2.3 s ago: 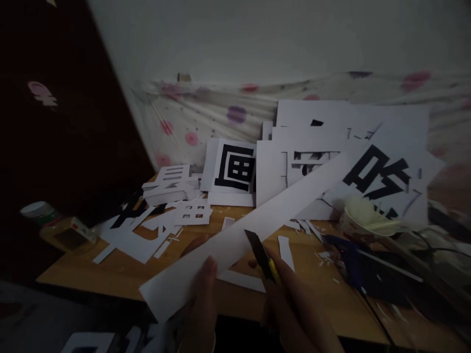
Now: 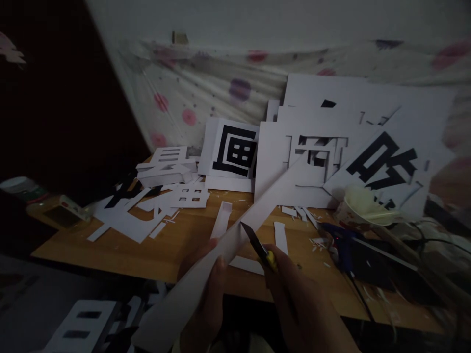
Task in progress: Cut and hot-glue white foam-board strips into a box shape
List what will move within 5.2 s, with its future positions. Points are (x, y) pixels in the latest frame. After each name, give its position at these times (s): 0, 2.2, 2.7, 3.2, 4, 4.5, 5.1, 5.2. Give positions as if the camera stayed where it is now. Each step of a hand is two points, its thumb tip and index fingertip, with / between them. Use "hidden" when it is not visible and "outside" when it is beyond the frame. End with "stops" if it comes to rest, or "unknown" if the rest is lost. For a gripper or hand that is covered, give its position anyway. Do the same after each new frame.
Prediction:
short white foam-board strip: (184, 296) (196, 250) (159, 260) (127, 248) (175, 233) (194, 248) (220, 225) (223, 226)
long white foam-board strip: (269, 201) (264, 217) (282, 198) (250, 174) (215, 201) (222, 198) stops
yellow utility knife: (266, 258) (288, 233) (279, 222) (242, 191) (263, 200) (265, 208) (300, 240) (300, 240)
left hand: (217, 257)/(213, 244) (209, 242)/(199, 227) (187, 231)/(182, 227) (153, 224)/(151, 221) (193, 226)/(188, 238) (202, 248)/(196, 237) (221, 224)/(217, 223) (222, 223)/(219, 226)
right hand: (268, 275)/(261, 253) (274, 208)/(280, 230) (260, 206)/(262, 231) (228, 176)/(235, 190) (253, 207)/(256, 202) (265, 212)/(267, 206) (273, 248)/(270, 239) (266, 257)/(263, 247)

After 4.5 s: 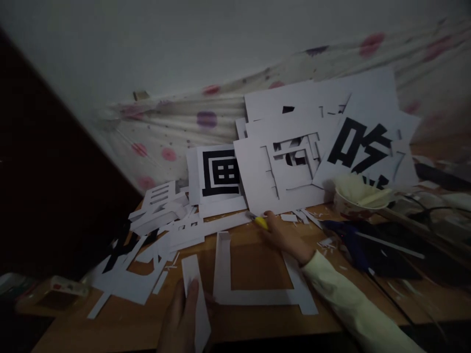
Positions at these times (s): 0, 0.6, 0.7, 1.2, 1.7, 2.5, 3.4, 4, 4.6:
short white foam-board strip: (196, 299) (220, 260) (224, 259) (215, 251) (213, 251) (213, 247) (212, 246) stops
yellow utility knife: (263, 224) (307, 248) stops
left hand: (204, 297)/(196, 284) (220, 259)/(217, 257) (221, 257)/(220, 260) (214, 249)/(215, 242) stops
right hand: (263, 229)/(264, 221) (281, 267)/(275, 258) (278, 281)/(271, 269) (260, 323)/(247, 297) (256, 320)/(248, 301) stops

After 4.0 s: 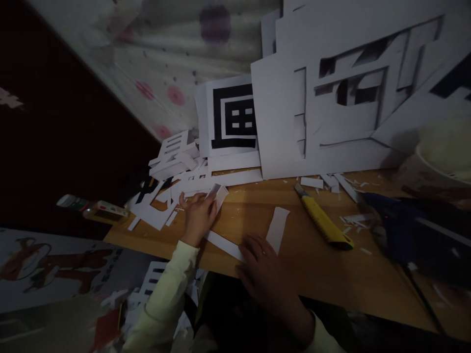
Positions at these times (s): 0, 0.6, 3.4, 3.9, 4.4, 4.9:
short white foam-board strip: (213, 198) (213, 197) (220, 239) (222, 243) (204, 270) (331, 272)
blue hot glue gun: (399, 224) (399, 224) outside (423, 258) outside outside
left hand: (215, 202)/(218, 196) (215, 202)/(217, 196) (207, 240)/(212, 236) (211, 245)/(215, 240) (232, 242)/(243, 248) (355, 246)/(368, 246)

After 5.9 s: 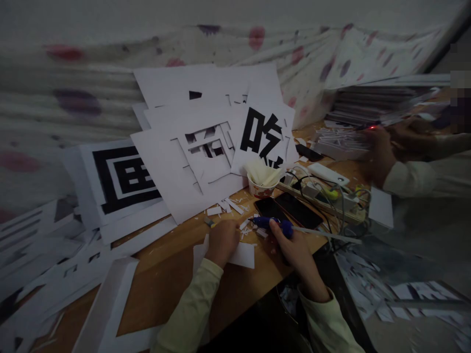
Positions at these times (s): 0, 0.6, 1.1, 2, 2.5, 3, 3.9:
short white foam-board strip: (237, 254) (242, 248) (243, 246) (224, 249) (209, 315) outside outside
blue hot glue gun: (275, 227) (274, 226) (274, 230) (292, 250) (247, 287) (205, 315) (196, 341)
left hand: (235, 230)/(238, 231) (240, 228)/(239, 230) (239, 225)/(238, 225) (213, 220)/(220, 248) (186, 291)/(202, 302) outside outside
right hand: (269, 220)/(270, 237) (268, 220)/(267, 237) (266, 226)/(270, 241) (283, 246)/(272, 260) (248, 287)/(231, 301) (199, 339)/(194, 307) outside/(190, 321)

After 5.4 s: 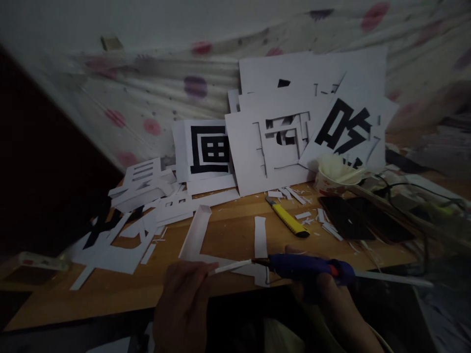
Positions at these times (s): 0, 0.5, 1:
left hand: (203, 273)/(215, 271) (206, 264)/(210, 264) (215, 262)/(215, 265)

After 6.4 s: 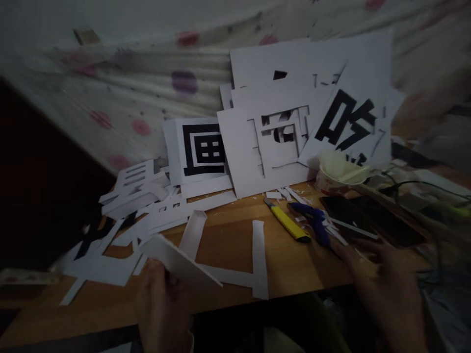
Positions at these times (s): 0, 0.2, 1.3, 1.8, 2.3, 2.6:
short white foam-board strip: hidden (176, 240) (192, 240) stops
right hand: (334, 244)/(341, 241) (278, 276)/(274, 271) (239, 286)/(231, 274) stops

